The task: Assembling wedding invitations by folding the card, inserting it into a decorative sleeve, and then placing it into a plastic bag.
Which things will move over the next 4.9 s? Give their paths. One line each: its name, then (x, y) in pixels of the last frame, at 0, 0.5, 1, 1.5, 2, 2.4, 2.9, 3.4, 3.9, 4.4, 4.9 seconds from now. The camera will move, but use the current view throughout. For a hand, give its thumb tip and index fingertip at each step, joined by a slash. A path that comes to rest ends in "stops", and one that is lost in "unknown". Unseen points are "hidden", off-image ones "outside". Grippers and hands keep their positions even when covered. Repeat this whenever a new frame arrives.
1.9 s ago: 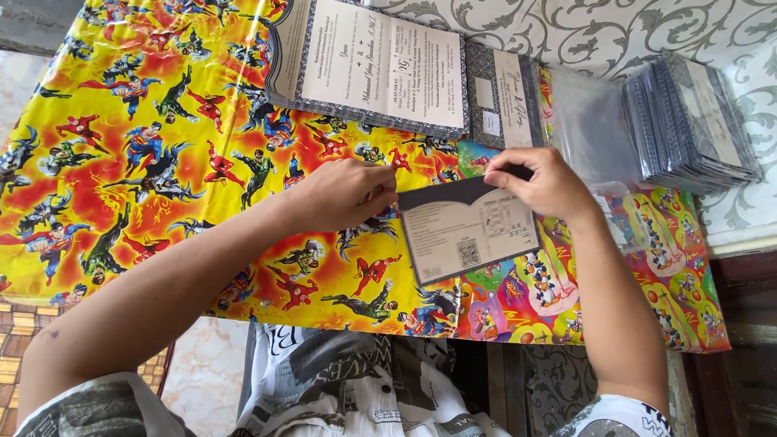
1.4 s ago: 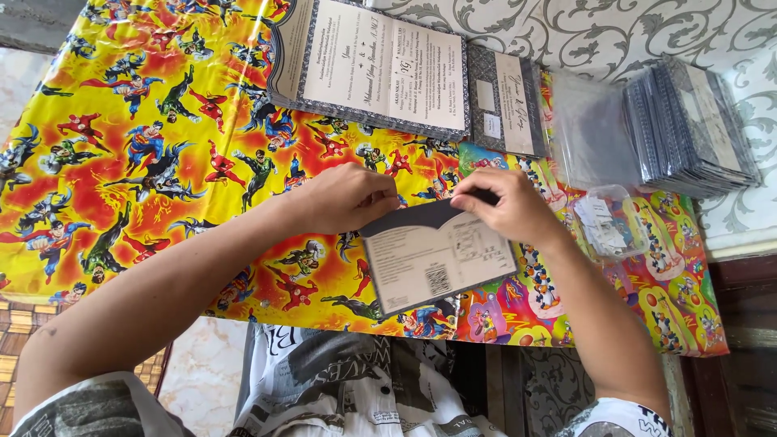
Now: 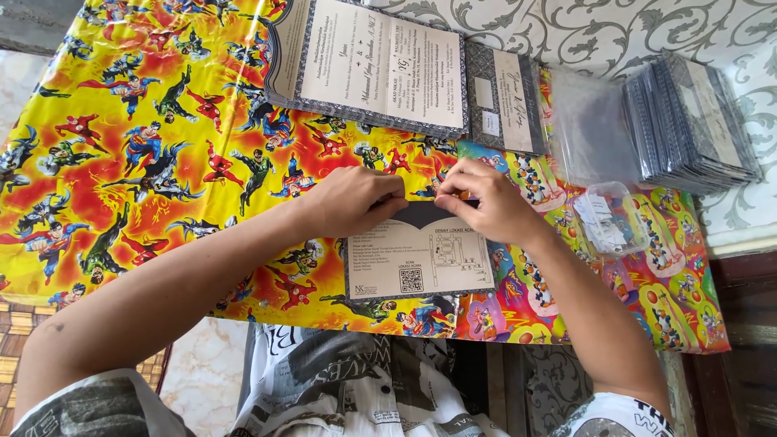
folded navy and cream wedding invitation: (418, 249) (402, 241) (421, 245) (447, 235) (451, 242) (431, 216) (413, 240) (409, 212) (427, 177) (426, 190) (425, 206)
left hand: (400, 203)/(393, 208) (387, 192)/(379, 197) (403, 198)/(397, 201) (391, 188)/(387, 190) (397, 192)/(390, 194) (374, 160)/(368, 166) (386, 193)/(384, 193) (384, 163)/(382, 168) (379, 167)/(380, 141) (386, 197)/(407, 188) (382, 168)/(388, 159)
right hand: (437, 199)/(443, 202) (464, 190)/(469, 199) (434, 198)/(440, 200) (455, 189)/(460, 191) (440, 195)/(448, 199) (472, 172)/(481, 180) (450, 184)/(458, 191) (493, 147)/(489, 158) (490, 156)/(496, 129) (479, 172)/(480, 165) (483, 167)/(485, 166)

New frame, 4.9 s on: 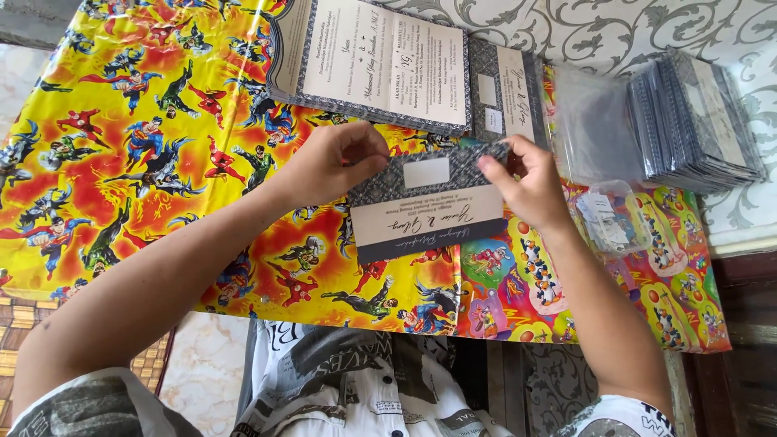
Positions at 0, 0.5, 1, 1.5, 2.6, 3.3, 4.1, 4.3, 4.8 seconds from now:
folded navy and cream wedding invitation: (426, 203) (422, 235) (419, 228) (413, 220) (401, 235) (399, 236) (372, 221) (366, 214) (365, 213)
left hand: (384, 164)/(390, 156) (398, 192)/(399, 185) (392, 186)/(393, 182) (380, 178)/(381, 173) (388, 168)/(382, 148) (387, 200)/(385, 176) (393, 212)/(403, 192) (388, 208)/(401, 193) (388, 207)/(402, 193)
right hand: (485, 164)/(487, 163) (431, 192)/(428, 188) (455, 184)/(454, 185) (479, 175)/(477, 178) (448, 222)/(439, 194) (462, 253)/(438, 247) (482, 183)/(487, 174) (506, 162)/(527, 123) (515, 158)/(534, 133)

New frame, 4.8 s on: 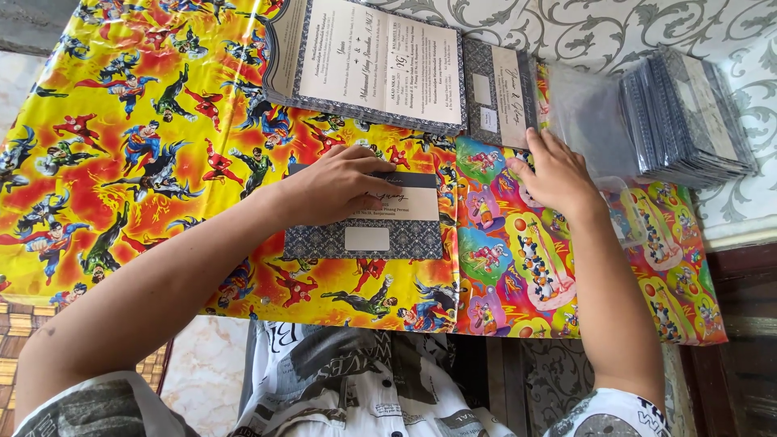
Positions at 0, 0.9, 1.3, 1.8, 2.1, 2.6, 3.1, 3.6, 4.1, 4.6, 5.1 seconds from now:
clear plastic bag: hidden hidden hidden (588, 121) (588, 119) (574, 110) (510, 100) (431, 152) (432, 157) stops
left hand: (385, 207)/(399, 193) (386, 206)/(400, 194) (385, 207)/(399, 194) (385, 206)/(398, 194) (385, 206)/(398, 194) (384, 206)/(399, 193) (389, 200)/(401, 171) (388, 184)/(391, 132) (378, 172)/(385, 139) stops
right hand: (510, 156)/(528, 132) (497, 143)/(506, 120) (524, 147)/(552, 136) (536, 152)/(553, 136) (559, 159)/(569, 132) (596, 113)/(587, 92) (564, 125)/(565, 115) (486, 152)/(491, 135) (490, 149)/(493, 132) (492, 144)/(495, 134) (497, 145)/(491, 134)

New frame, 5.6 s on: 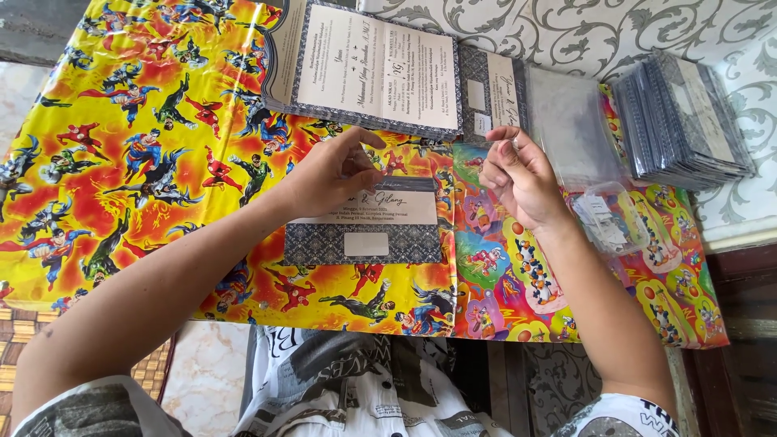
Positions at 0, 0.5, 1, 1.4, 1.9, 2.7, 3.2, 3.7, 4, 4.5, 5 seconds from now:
clear plastic bag: (431, 163) (433, 163) (434, 163) (434, 162) (430, 155) (416, 148) (418, 150) (413, 147) (412, 135) (414, 139) (417, 141)
left hand: (377, 180)/(384, 148) (379, 180)/(388, 146) (381, 181)/(389, 148) (377, 178)/(386, 146) (370, 167)/(378, 136) (352, 132)/(355, 103) (355, 130)/(361, 123) (334, 116)/(338, 109) (325, 109)/(328, 104) (332, 114)/(335, 107) (337, 118)/(341, 112)
right hand: (502, 143)/(490, 134) (505, 143)/(494, 133) (505, 144)/(500, 131) (520, 137)/(516, 123) (511, 139)/(518, 123) (499, 148)/(485, 140) (503, 145)/(497, 144) (505, 153)/(502, 130) (495, 172)/(496, 118) (502, 160)/(509, 108) (497, 154)/(511, 114)

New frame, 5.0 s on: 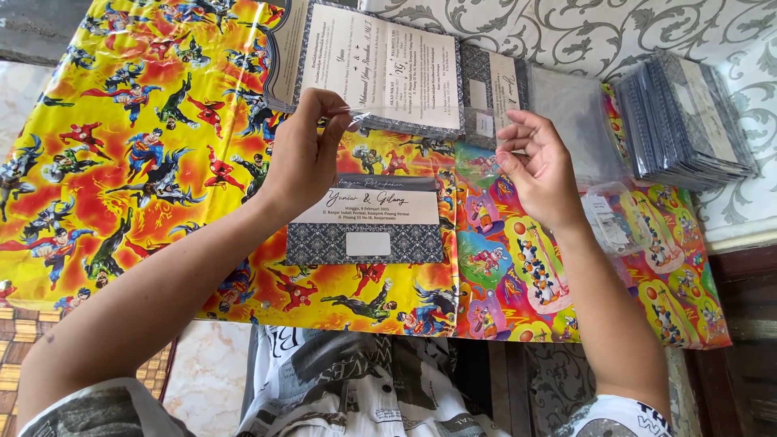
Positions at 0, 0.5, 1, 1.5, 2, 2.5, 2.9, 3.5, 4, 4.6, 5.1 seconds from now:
folded navy and cream wedding invitation: (364, 218) (364, 218) (364, 218) (364, 218) (364, 218) (364, 218) (364, 218) (352, 219) (347, 222) (380, 207) (417, 201)
clear plastic bag: (419, 141) (405, 163) (413, 143) (411, 143) (396, 166) (360, 223) (346, 221) (333, 220) (315, 219) stops
left hand: (338, 118)/(342, 112) (327, 110)/(331, 101) (330, 109)/(332, 102) (328, 100)/(324, 95) (317, 97)/(343, 120) (366, 200)/(386, 216) (382, 230)/(388, 211) (385, 237)/(394, 211) (377, 231)/(380, 205) (370, 228)/(379, 200) (375, 232)/(385, 203)
right hand: (499, 154)/(512, 114) (483, 169)/(477, 136) (506, 152)/(499, 124) (496, 161)/(499, 123) (477, 186)/(477, 164) (442, 217)/(434, 222) (428, 226)/(416, 224) (431, 223)/(421, 216) (444, 225)/(436, 203) (427, 228)/(431, 205) (447, 216)/(462, 180)

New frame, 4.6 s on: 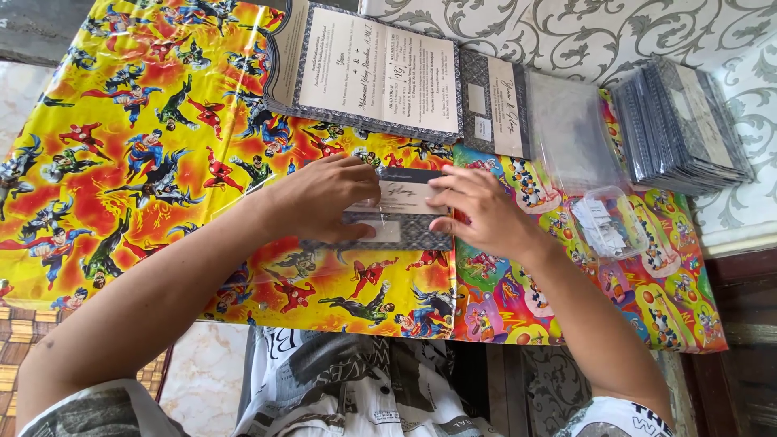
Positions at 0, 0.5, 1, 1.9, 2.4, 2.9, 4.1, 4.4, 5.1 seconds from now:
folded navy and cream wedding invitation: (379, 209) (416, 203) (441, 210) (462, 179) (477, 240) (471, 230) (465, 229) (459, 233) (451, 222)
clear plastic bag: (313, 218) (315, 219) (315, 218) (315, 218) (316, 218) (316, 221) (320, 236) stops
left hand: (369, 230)/(378, 202) (374, 234)/(384, 205) (372, 233)/(387, 205) (374, 232)/(381, 203) (373, 234)/(386, 208) (375, 239)/(382, 216) (383, 232)/(385, 233) (386, 234)/(387, 235) (384, 228)/(387, 224)
right hand: (425, 230)/(430, 208) (445, 218)/(460, 183) (469, 230)/(493, 185) (505, 157)/(504, 142) (509, 191)/(504, 187) (498, 187)/(490, 187) (494, 185)/(485, 182) (488, 187)/(480, 187) (488, 178)/(481, 179)

